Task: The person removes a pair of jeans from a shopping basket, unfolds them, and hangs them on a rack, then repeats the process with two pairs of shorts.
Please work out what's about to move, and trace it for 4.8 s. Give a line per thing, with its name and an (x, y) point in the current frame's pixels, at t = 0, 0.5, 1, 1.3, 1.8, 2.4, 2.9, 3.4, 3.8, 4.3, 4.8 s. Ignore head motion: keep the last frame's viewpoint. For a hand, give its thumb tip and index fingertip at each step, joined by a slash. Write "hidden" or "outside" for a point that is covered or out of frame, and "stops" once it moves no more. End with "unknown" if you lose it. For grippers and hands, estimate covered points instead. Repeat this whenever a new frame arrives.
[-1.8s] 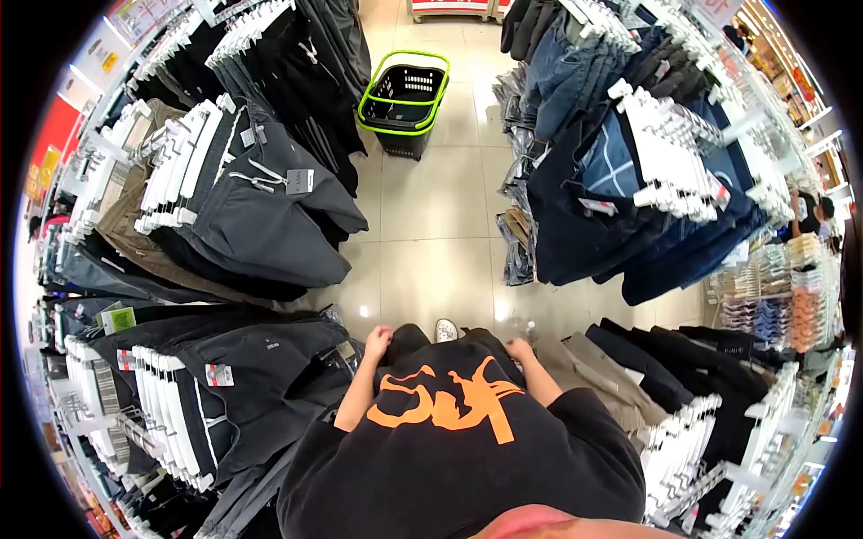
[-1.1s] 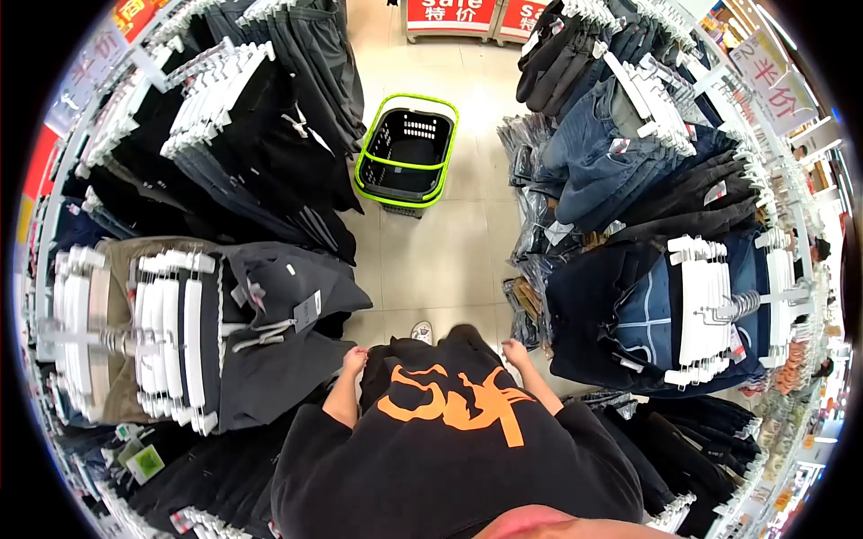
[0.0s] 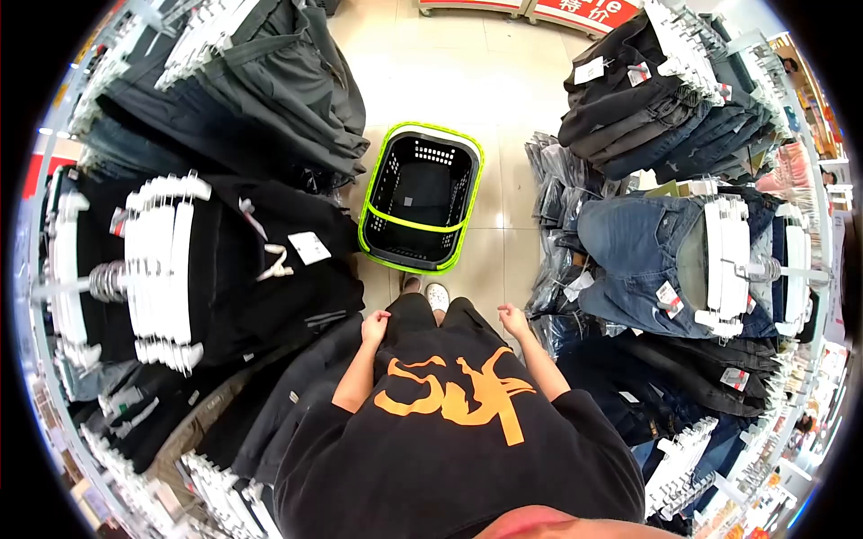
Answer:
dark grey denim shorts: (423, 195) (423, 195) (423, 195) (423, 203) (426, 167) (492, 188) (534, 247) (551, 298) (512, 302) (576, 263) (576, 318)
left hand: (384, 317)/(386, 314) (364, 238)/(367, 237) (414, 205)/(411, 203) (408, 203)/(392, 203) (419, 176)/(413, 174) (455, 240)/(463, 227) (522, 256)/(529, 214) (529, 264)/(572, 219) (520, 239)/(563, 198) (590, 157)/(585, 151) (575, 220)/(577, 201)
right hand: (501, 312)/(499, 307) (473, 259)/(478, 242) (456, 208)/(464, 190) (467, 209)/(465, 193) (468, 204)/(465, 188) (480, 167)/(481, 165) (552, 238)/(563, 216) (603, 279)/(605, 225) (554, 290)/(550, 254) (623, 368)/(624, 364) (599, 405)/(601, 402)

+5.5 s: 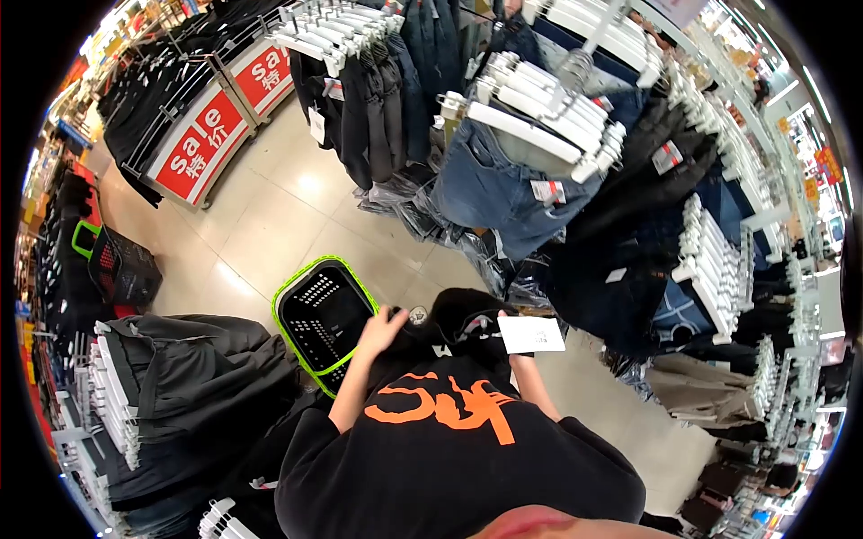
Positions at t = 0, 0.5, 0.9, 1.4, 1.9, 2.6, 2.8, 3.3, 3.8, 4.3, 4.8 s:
dark grey denim shorts: (452, 323) (361, 252) (328, 223) (309, 136) (308, 112) (288, 112) (289, 98) (282, 81) stops
left hand: (404, 314)/(391, 313) (307, 277)/(307, 271) (274, 247)/(276, 243) (258, 144)/(262, 144) (265, 95)/(272, 94) (267, 86)/(273, 86) (271, 79)/(277, 80) (273, 73)/(279, 73) (271, 63)/(276, 63) (268, 57)/(272, 56) (272, 56)/(278, 52)
right hand: (501, 313)/(508, 312) (428, 249)/(433, 245) (385, 199)/(391, 197) (375, 131)/(378, 129) (369, 125)/(372, 122) (336, 136)/(359, 134) (307, 118)/(308, 107) (283, 81)/(281, 69) (344, 97)/(347, 92) stops

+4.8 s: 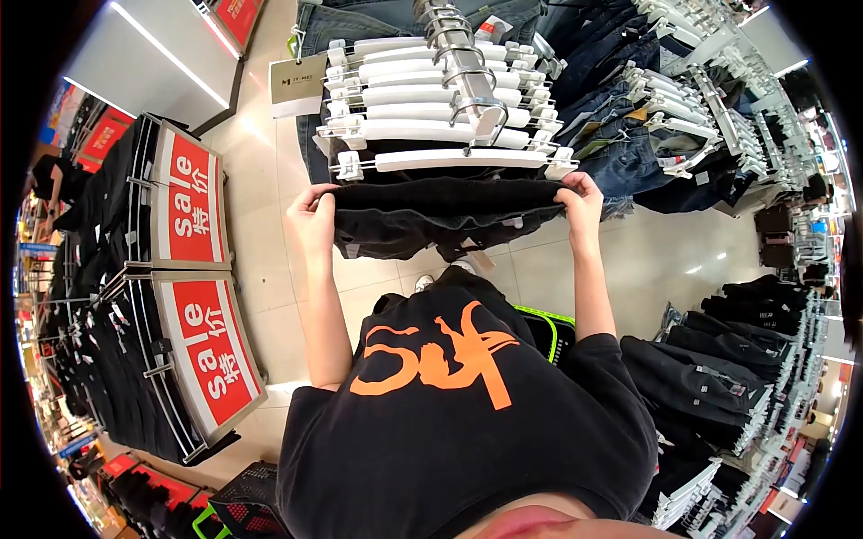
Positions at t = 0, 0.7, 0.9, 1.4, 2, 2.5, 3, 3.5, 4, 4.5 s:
dark grey denim shorts: (445, 216) (449, 209) (448, 207) (447, 207) (447, 207) (450, 204) (449, 202) (435, 218) (381, 245) (370, 243)
left hand: (328, 196)/(335, 184) (334, 192)/(337, 183) (332, 192)/(336, 183) (331, 192)/(335, 184) (332, 189)/(339, 177) (333, 185)/(335, 173) (334, 185)/(337, 175) (350, 206)/(351, 205) (331, 216)/(329, 213) (318, 205)/(316, 206)
right hand: (559, 193)/(562, 182) (563, 185)/(565, 179) (563, 183)/(565, 178) (563, 181)/(567, 175) (567, 177)/(569, 173) (568, 178)/(568, 172) (568, 176)/(567, 169) (543, 204)/(546, 202) (358, 182)/(364, 151) (336, 196)/(361, 165)

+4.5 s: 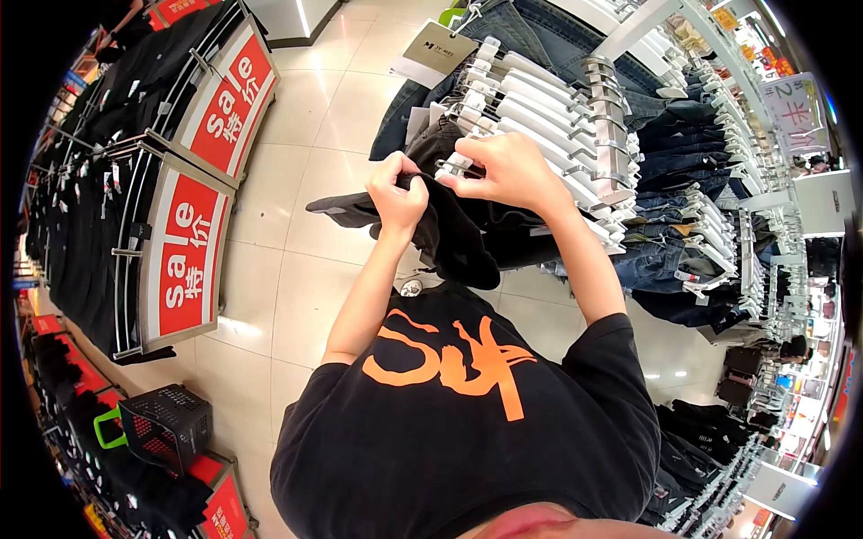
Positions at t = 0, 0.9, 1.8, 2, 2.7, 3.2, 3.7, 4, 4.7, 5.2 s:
dark grey denim shorts: (442, 236) (445, 238) (452, 249) (463, 252) (509, 236) (534, 250) (546, 265) (539, 268) (558, 270) (531, 297)
left hand: (409, 176)/(408, 176) (416, 173)/(416, 171) (420, 178)/(420, 178) (420, 175)/(424, 174) (475, 204)/(481, 190) (620, 288)/(627, 260) (625, 275)/(619, 248) (628, 280)/(620, 252) (623, 267)/(629, 249) (552, 286)/(558, 284)
right hand: (448, 179)/(483, 165) (447, 181)/(480, 164) (474, 284)/(487, 265) (510, 300)/(509, 288) (600, 264)/(605, 262) (605, 286)/(614, 287) (602, 270)/(611, 270) (594, 271)/(606, 272) (609, 268)/(618, 264) (523, 356)/(523, 358)

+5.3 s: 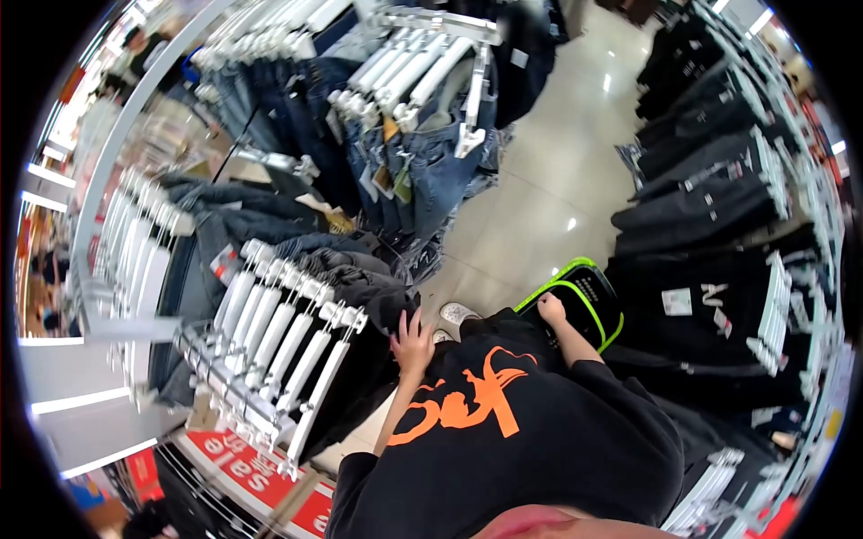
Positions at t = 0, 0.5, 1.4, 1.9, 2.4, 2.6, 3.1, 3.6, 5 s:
black shorts with white drawstring: hidden hidden (558, 313) (558, 313) (558, 313) (558, 313) (558, 313) (558, 313) (636, 284)
left hand: (425, 333)/(427, 325) (396, 322)/(399, 322) (485, 185)/(485, 189) (596, 167)/(596, 171) (621, 228)/(619, 233) (637, 208)/(634, 212) (658, 196)/(654, 197) (633, 242)/(630, 243) (633, 255)/(630, 257)
right hand: (538, 302)/(538, 300) (555, 317)/(552, 315) (549, 348)/(545, 348) (547, 296)/(545, 297) (553, 293)/(551, 295) (552, 264)/(548, 266) (589, 201)/(586, 206) (581, 226)/(572, 240) (579, 263)/(570, 276)

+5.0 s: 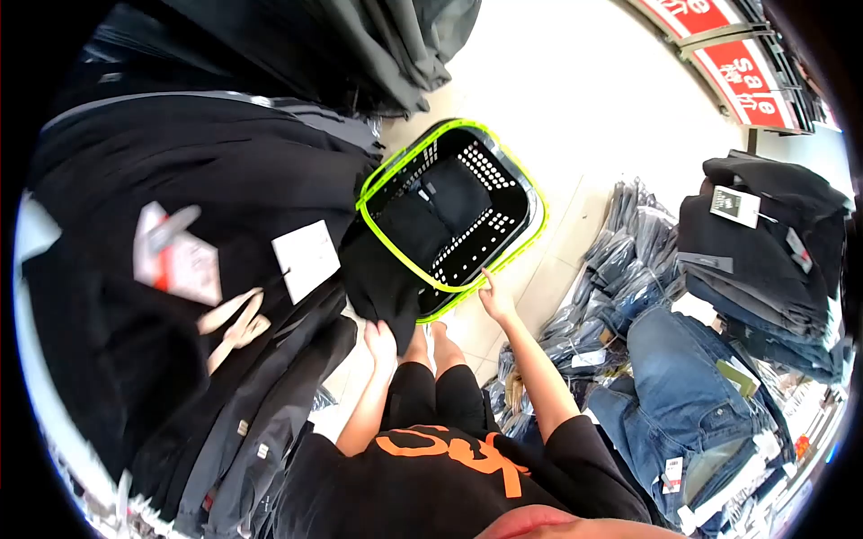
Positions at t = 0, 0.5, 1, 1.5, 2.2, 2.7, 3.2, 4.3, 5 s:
black shorts with white drawstring: (384, 276) (504, 478) (571, 502) (525, 531) outside outside outside outside outside
left hand: (382, 321)/(383, 316) outside outside outside outside (456, 527)/(479, 529) outside outside outside
right hand: (478, 293)/(485, 268) (521, 425)/(486, 424) (562, 523)/(534, 518) outside outside outside outside outside outside

